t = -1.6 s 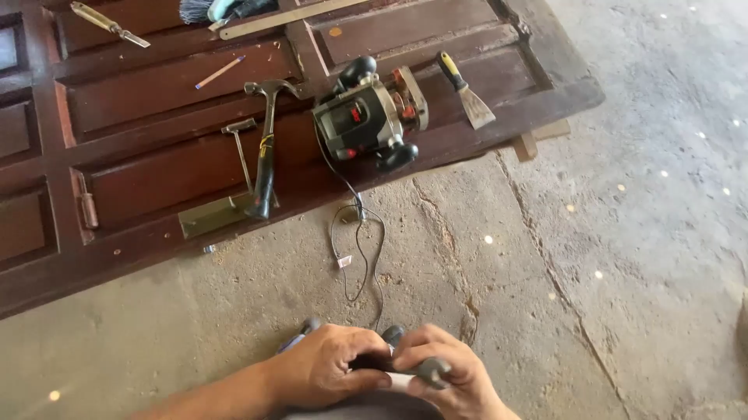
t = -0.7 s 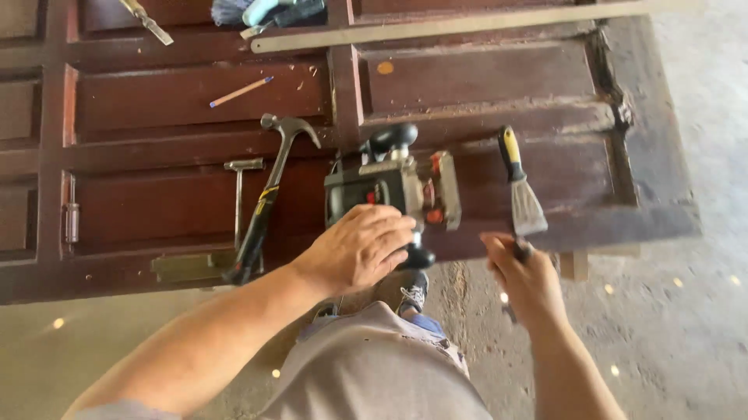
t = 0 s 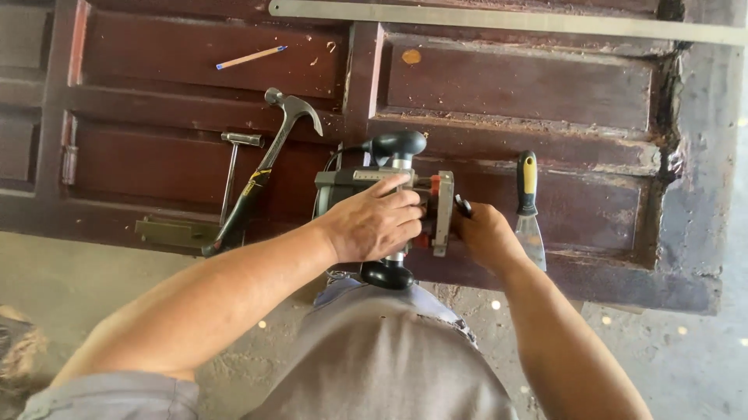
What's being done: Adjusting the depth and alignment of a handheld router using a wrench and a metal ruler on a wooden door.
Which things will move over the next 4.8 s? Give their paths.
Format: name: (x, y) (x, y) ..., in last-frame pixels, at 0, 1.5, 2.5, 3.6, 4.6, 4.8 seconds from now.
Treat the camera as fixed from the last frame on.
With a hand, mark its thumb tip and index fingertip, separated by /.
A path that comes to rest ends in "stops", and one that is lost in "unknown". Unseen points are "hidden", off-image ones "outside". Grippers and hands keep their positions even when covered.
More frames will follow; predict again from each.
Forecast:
steel open-end wrench: (463, 207) (430, 187) (389, 193) hidden hidden hidden
plunge router with black knobs: (386, 208) (380, 207) (382, 208) (379, 209) (376, 208) (370, 207)
left hand: (413, 236)/(412, 225) (393, 236)/(395, 223) (392, 236)/(394, 224) (391, 235)/(392, 225) (425, 148)/(418, 151) (425, 148)/(419, 150)
right hand: (448, 212)/(454, 233) (426, 164)/(412, 163) (405, 149)/(399, 133) (401, 201)/(390, 204) (381, 208)/(383, 227) (385, 212)/(389, 230)

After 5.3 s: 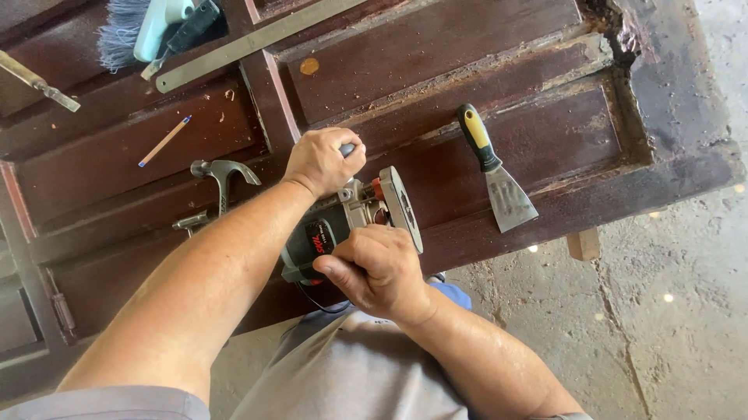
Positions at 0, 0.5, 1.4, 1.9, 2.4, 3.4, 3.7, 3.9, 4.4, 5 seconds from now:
steel open-end wrench: hidden hidden (359, 243) (317, 229) (332, 216) (331, 284) (469, 249) (549, 191) (565, 153) (543, 155)
plunge router with black knobs: (348, 222) (348, 227) (323, 237) (324, 233) (320, 233) (321, 234) (322, 235) (327, 233) (338, 230) (339, 229)
left hand: (363, 149)/(360, 151) (356, 153)/(357, 156) (327, 157)/(323, 140) (359, 259)/(359, 226) (349, 250)/(355, 230) (357, 253)/(353, 230) (358, 255)/(360, 230) (358, 250)/(360, 228) (369, 245)/(364, 231) (370, 242)/(368, 221)
right hand: (320, 259)/(338, 268) (355, 317)/(362, 307) (381, 252)/(359, 252) (266, 172)/(273, 182) (289, 143)/(293, 162) (325, 357)/(304, 347) (428, 300)/(413, 315) (461, 203)/(465, 209) (481, 160)/(487, 154) (399, 212)/(399, 209)

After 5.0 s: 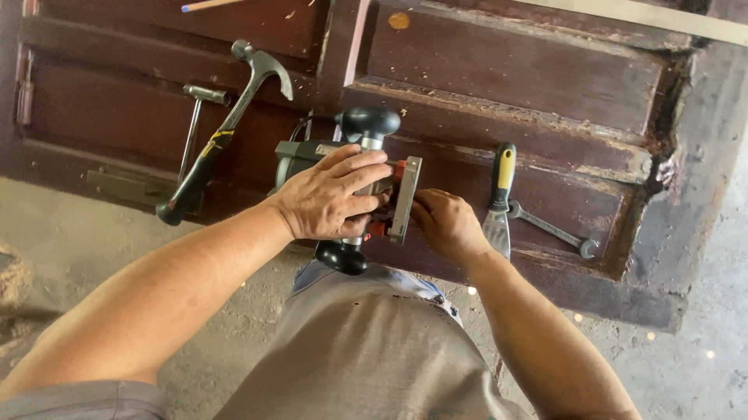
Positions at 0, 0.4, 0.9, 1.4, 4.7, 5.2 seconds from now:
left hand: (370, 215)/(380, 197) (367, 219)/(376, 199) (367, 219)/(372, 199) (367, 217)/(379, 196) outside outside
right hand: (407, 204)/(407, 202) (406, 206)/(406, 208) (401, 199)/(399, 207) (382, 197)/(386, 205) unknown

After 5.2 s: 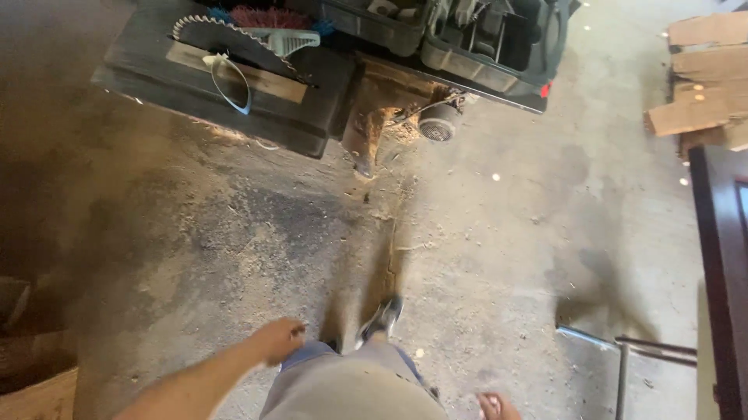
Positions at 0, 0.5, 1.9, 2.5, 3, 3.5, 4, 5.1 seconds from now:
left hand: (304, 339)/(303, 335) (318, 266)/(311, 265) outside outside outside outside outside outside
right hand: (479, 387)/(480, 390) (500, 272)/(500, 279) (454, 9)/(449, 7) (459, 31)/(459, 31) (460, 25)/(461, 25) (461, 32)/(461, 31) (461, 27)/(460, 26) (465, 7)/(465, 6)

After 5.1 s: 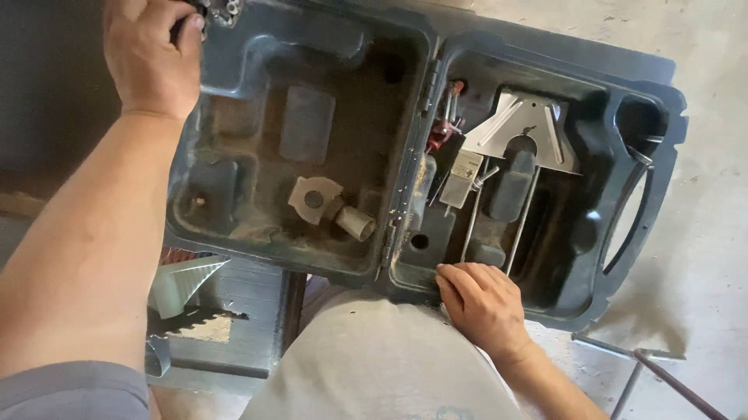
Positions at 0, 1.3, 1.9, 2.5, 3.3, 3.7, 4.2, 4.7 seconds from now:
clear plastic dust guard: (460, 180) (460, 180) (460, 180) (460, 180) (460, 180) (460, 180) (454, 183) (471, 222)
left hand: (195, 19)/(190, 23) (184, 22)/(190, 21) (181, 20)/outside (165, 23)/(173, 17) (171, 28)/(186, 42) (179, 33)/(197, 36) (172, 26)/(188, 33) (170, 28)/(187, 34)
right hand: (441, 274)/(441, 270) (438, 277)/(438, 271) (437, 277)/(437, 274) (435, 277)/(434, 272) (435, 276)/(435, 273) (446, 271)/(444, 263) (438, 216)/(455, 157) (471, 236)/(483, 196)

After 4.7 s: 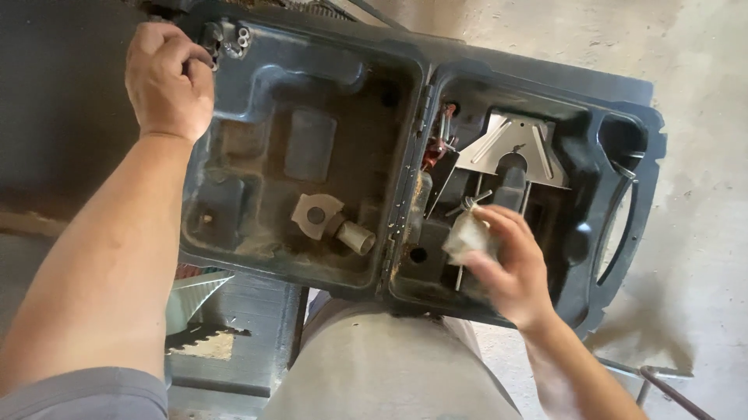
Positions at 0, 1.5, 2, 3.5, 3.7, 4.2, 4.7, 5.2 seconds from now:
clear plastic dust guard: (466, 237) (396, 278) (394, 286) (346, 217) (328, 164) (320, 155) (322, 166) (322, 166)
thin flat metal spanner: (442, 184) (442, 184) (442, 184) (442, 184) (442, 184) (447, 189) (423, 244) (362, 233)
left hand: (187, 61)/(201, 67) (389, 298)/(392, 258) (365, 307)/(362, 267) (358, 232)/(345, 205) (335, 172)/(321, 144) (319, 172)/(305, 136) (376, 237)/(374, 205) (367, 225)/(365, 211)
right hand: (467, 250)/(477, 212) (405, 298)/(405, 258) (412, 314)/(409, 264) (413, 304)/(407, 269) (438, 251)/(440, 221) (443, 221)/(445, 215) (444, 287)/(436, 274) (398, 272)/(396, 252)

